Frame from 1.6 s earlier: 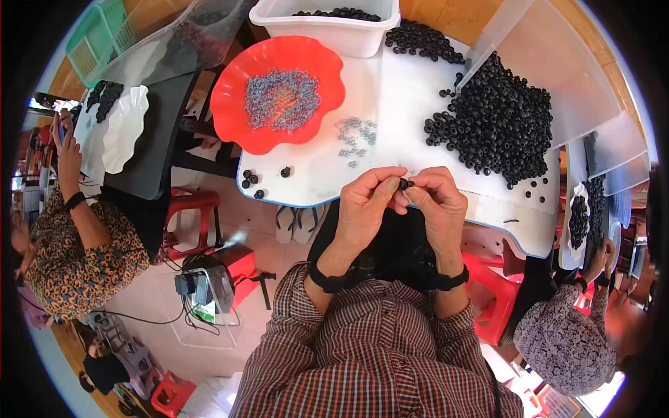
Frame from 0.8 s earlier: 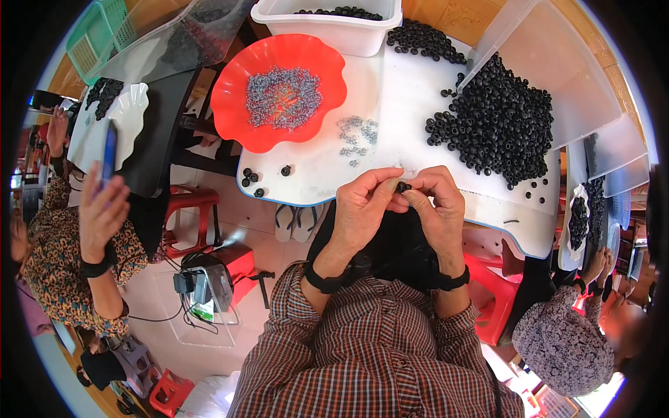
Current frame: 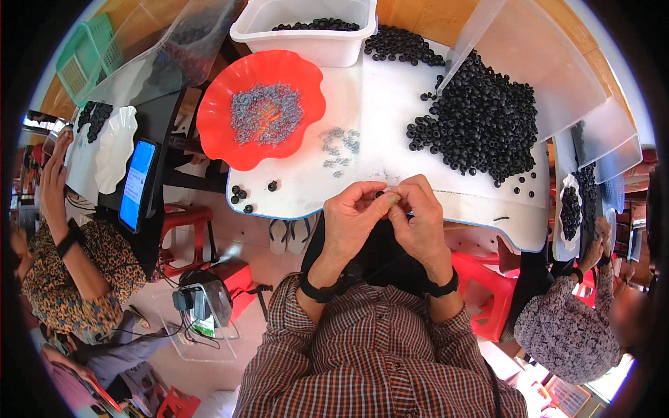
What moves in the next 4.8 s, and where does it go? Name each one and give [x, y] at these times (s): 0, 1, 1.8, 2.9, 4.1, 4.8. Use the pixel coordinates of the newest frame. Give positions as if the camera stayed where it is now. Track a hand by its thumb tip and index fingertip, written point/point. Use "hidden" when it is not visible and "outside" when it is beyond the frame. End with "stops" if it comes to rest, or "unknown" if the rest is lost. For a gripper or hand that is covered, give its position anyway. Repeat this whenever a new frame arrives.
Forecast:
left hand: [387, 195]/[384, 186] [360, 183]/[376, 177] [390, 197]/[387, 182] [393, 150]/[394, 147] [333, 186]/[328, 176] [335, 176]/[331, 162]
right hand: [390, 201]/[395, 193] [395, 200]/[396, 194] [401, 197]/[398, 189] [411, 180]/[409, 183] [364, 177]/[363, 168] [354, 170]/[354, 162]

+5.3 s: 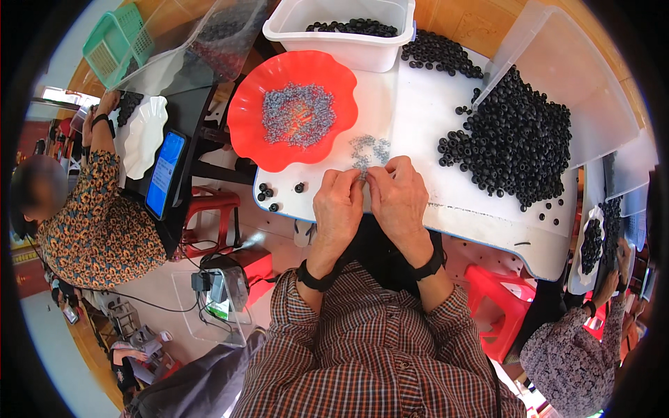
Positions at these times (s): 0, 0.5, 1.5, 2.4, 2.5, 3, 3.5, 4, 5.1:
thin metal axle pin: hidden hidden hidden hidden hidden hidden hidden [393, 192] [419, 191]
left hand: [358, 181]/[357, 171] [355, 182]/[354, 171] [354, 179]/[353, 170] [356, 184]/[354, 174] [353, 182]/[354, 175] [348, 187]/[346, 177] [360, 187]/[363, 179] [383, 188]/[389, 185] [411, 185]/[415, 187]
right hand: [374, 177]/[376, 173] [375, 181]/[377, 174] [373, 177]/[375, 176] [377, 182]/[377, 178] [377, 182]/[377, 178] [371, 188]/[365, 175] [375, 188]/[378, 181] [402, 196]/[405, 191] [423, 196]/[427, 195]

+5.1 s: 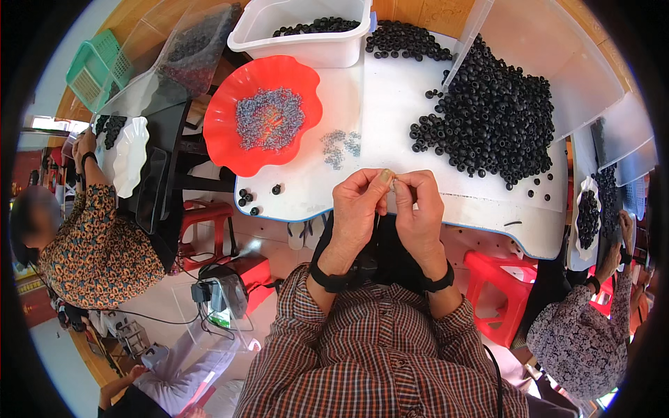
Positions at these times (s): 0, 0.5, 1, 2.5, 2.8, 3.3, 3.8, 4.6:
small black plastic wheel: hidden hidden hidden [420, 162] [419, 174] [417, 184] [416, 188] [413, 195]
thin metal axle pin: [394, 179] [398, 180] [401, 181] [439, 180] [439, 182] [425, 188] [421, 191] hidden
left hand: [385, 174]/[390, 175] [396, 181]/[398, 176] [396, 170]/[398, 175] [422, 168]/[422, 156] [410, 174]/[418, 164] [407, 182]/[416, 174] [406, 186]/[416, 178] [403, 190]/[414, 185]
right hand: [399, 183]/[403, 182] [407, 183]/[402, 189] [405, 186]/[411, 183] [443, 186]/[445, 185] [444, 189]/[443, 186] [430, 194]/[432, 190] [426, 196]/[427, 193] [425, 197]/[424, 198]

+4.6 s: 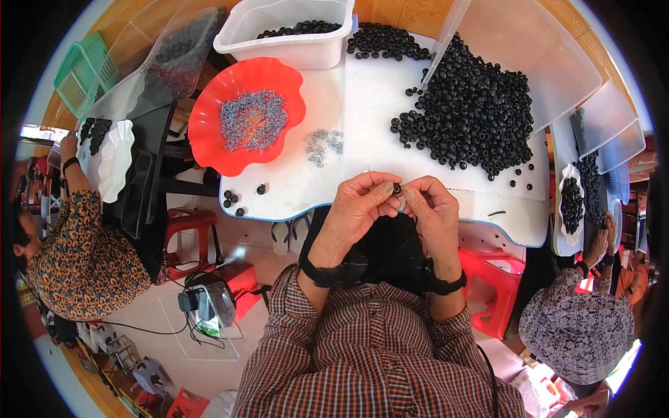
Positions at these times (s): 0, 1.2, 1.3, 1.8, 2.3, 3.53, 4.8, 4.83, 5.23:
small black plastic wheel: hidden hidden hidden [405, 162] [409, 165] [399, 180] hidden hidden [395, 184]
right hand: [407, 191]/[407, 192] [410, 154]/[416, 153] [408, 161]/[415, 160] [407, 165]/[413, 159] [412, 168]/[410, 160] [400, 187]/[400, 176] [397, 189]/[396, 182] [397, 190]/[395, 182] [401, 189]/[398, 173]

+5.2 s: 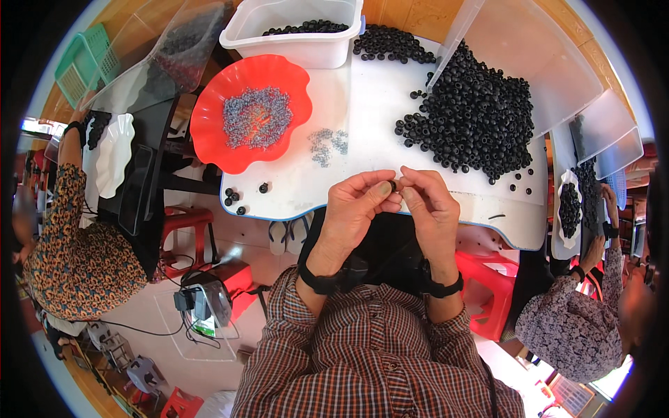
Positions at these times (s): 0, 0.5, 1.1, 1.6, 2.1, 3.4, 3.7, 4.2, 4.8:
small black plastic wheel: [392, 186] [387, 185] [343, 56] hidden hidden hidden hidden hidden hidden
left hand: [384, 185]/[392, 173] [376, 182]/[389, 172] [331, 46]/[343, 51] [394, 113]/[393, 112] [395, 148]/[396, 137] [388, 144]/[391, 138] [389, 146]/[392, 138] [389, 148]/[392, 140] [409, 171]/[408, 168]
right hand: [405, 191]/[402, 175] [408, 191]/[407, 174] [403, 185]/[402, 175] [410, 181]/[409, 172] [410, 183]/[410, 174] [409, 184]/[409, 175] [410, 183]/[409, 175] [410, 183]/[409, 175] [419, 180]/[419, 168]

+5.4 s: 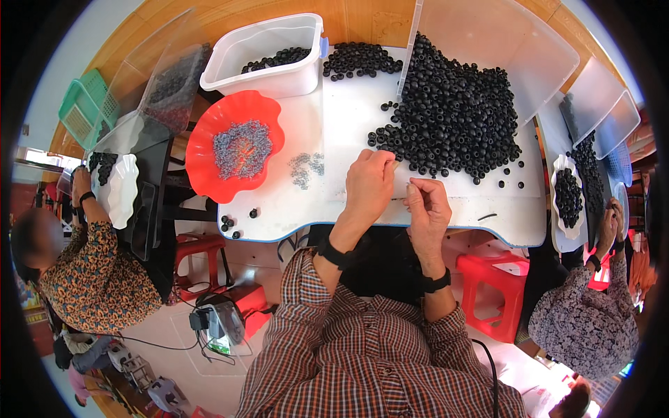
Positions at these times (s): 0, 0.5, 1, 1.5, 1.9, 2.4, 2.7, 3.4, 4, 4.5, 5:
small black plastic wheel: hidden hidden [395, 173] [384, 190] [379, 195] [374, 202] [372, 203] [368, 207] [368, 205] [368, 206] hidden
thin metal axle pin: hidden hidden [410, 184] [401, 191] [385, 197] hidden hidden hidden hidden [379, 201] hidden
left hand: [395, 162]/[393, 154] [402, 163]/[395, 154] [391, 179]/[394, 166] [375, 190]/[383, 180] [368, 196]/[379, 184] [364, 202]/[373, 192] unknown
right hand: [410, 189]/[412, 183] [413, 188]/[414, 184] [414, 189]/[416, 184] [409, 196]/[407, 187] [392, 202]/[391, 192] [382, 206]/[380, 197] [374, 213]/[373, 204] [376, 209]/[376, 203] [380, 201]/[380, 198] [397, 163]/[397, 154] [400, 164]/[398, 156]

